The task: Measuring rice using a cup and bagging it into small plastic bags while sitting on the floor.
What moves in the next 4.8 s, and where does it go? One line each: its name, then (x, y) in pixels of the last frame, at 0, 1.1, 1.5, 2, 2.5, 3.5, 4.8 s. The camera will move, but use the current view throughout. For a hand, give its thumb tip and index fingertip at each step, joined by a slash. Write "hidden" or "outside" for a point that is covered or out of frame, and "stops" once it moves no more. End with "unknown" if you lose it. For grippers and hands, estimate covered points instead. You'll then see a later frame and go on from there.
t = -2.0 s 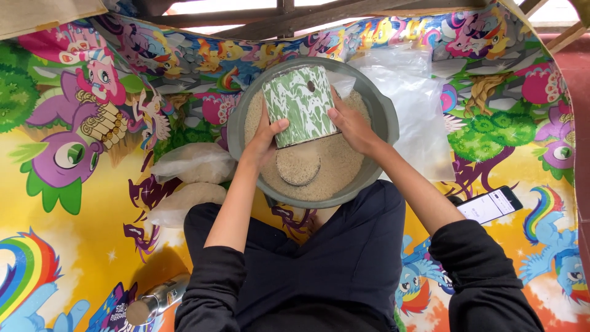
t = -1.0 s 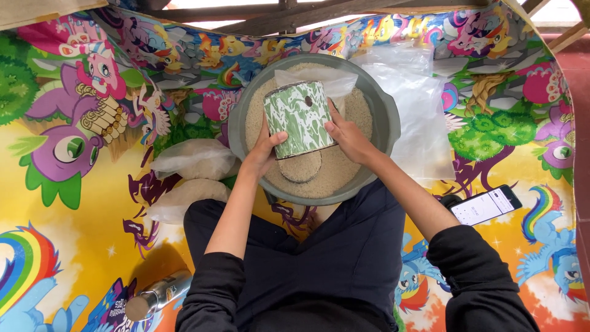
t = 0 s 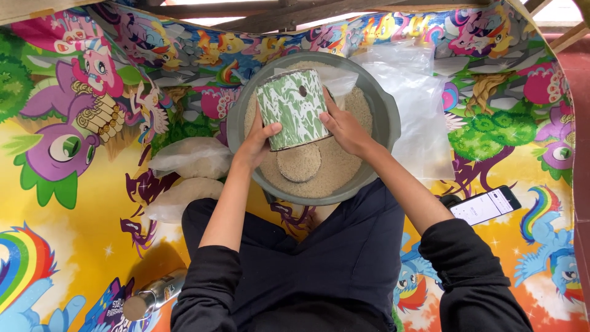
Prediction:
green and white marbled mug: (294, 110) (299, 115) (302, 112) (312, 107) (427, 108) (414, 247) (401, 238)
left hand: (280, 125)/(263, 92) (288, 130)/(267, 86) (288, 130)/(268, 71) (291, 135)/(281, 56) (292, 93)/(316, 78) (255, 208)/(261, 198) (277, 237)/(284, 238)
right hand: (322, 110)/(320, 84) (327, 117)/(329, 83) (328, 120)/(333, 79) (338, 125)/(352, 73) (462, 135)/(459, 124) (398, 263)/(402, 261) (305, 227)/(306, 215)

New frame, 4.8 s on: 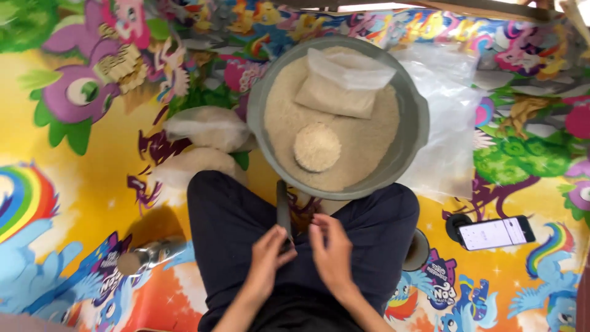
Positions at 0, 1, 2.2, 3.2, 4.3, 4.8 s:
gray leveling pipe: (284, 214) (385, 217) (424, 207) (365, 151) (310, 124) (308, 126)
left hand: (282, 234)/(289, 236) (246, 214)/(237, 197) (241, 205)/(227, 187) (225, 194)/(222, 181) (278, 130)/(279, 118) (279, 133)/(278, 125)
right hand: (313, 229)/(315, 216) (375, 248)/(375, 223) (409, 239)/(412, 215) (388, 180)/(394, 159) (344, 126)/(345, 116) (345, 125)/(345, 119)

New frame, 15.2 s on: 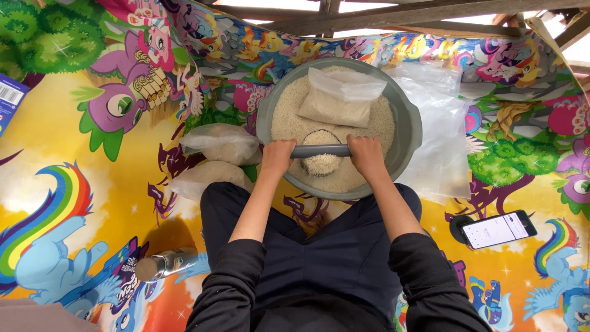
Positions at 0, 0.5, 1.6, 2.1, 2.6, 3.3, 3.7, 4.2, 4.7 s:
gray leveling pipe: (321, 150) (322, 151) (321, 152) (322, 153) (322, 153) (324, 155) (324, 159) (325, 160) (326, 165)
left hand: (289, 155)/(292, 147) (290, 155)/(293, 147) (289, 156)/(290, 151) (291, 158)/(293, 150) (291, 159)/(293, 151) (292, 161)/(293, 153) (292, 163)/(292, 158) (293, 164)/(293, 160) (293, 168)/(294, 164)
right hand: (357, 150)/(353, 142) (357, 151)/(354, 143) (358, 153)/(353, 142) (359, 154)/(353, 143) (359, 154)/(353, 143) (360, 157)/(354, 145) (360, 160)/(355, 147) (360, 162)/(355, 148) (362, 167)/(359, 156)

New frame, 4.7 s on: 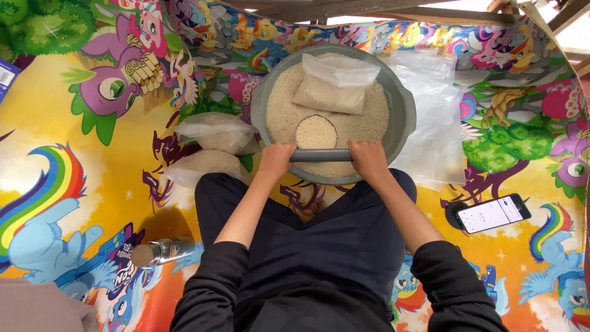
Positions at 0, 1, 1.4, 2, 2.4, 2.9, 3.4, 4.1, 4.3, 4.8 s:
gray leveling pipe: (322, 155) (251, 150) (266, 167) (282, 176) (295, 188) (299, 185) (299, 187) (299, 180) (299, 180) hidden
metal measuring cup: (316, 136) (316, 136) (316, 136) (316, 136) (320, 137) (325, 135) (363, 136) (364, 136) (366, 132) (366, 132)
left hand: (289, 157)/(289, 153) (269, 179)/(264, 187) (281, 184)/(278, 192) (294, 191)/(279, 187) (293, 195)/(289, 192) (292, 191)/(294, 190) (292, 192)/(294, 191) (280, 128)/(267, 126) (280, 132)/(275, 124) (280, 131)/(280, 123)
right hand: (357, 157)/(354, 146) (359, 157)/(370, 139) (358, 161)/(366, 147) (315, 154)/(346, 123) (303, 155)/(326, 114) (304, 154)/(333, 115) (341, 151)/(375, 115) (341, 123)/(376, 93) (356, 92)/(366, 76) (344, 89)/(347, 87)

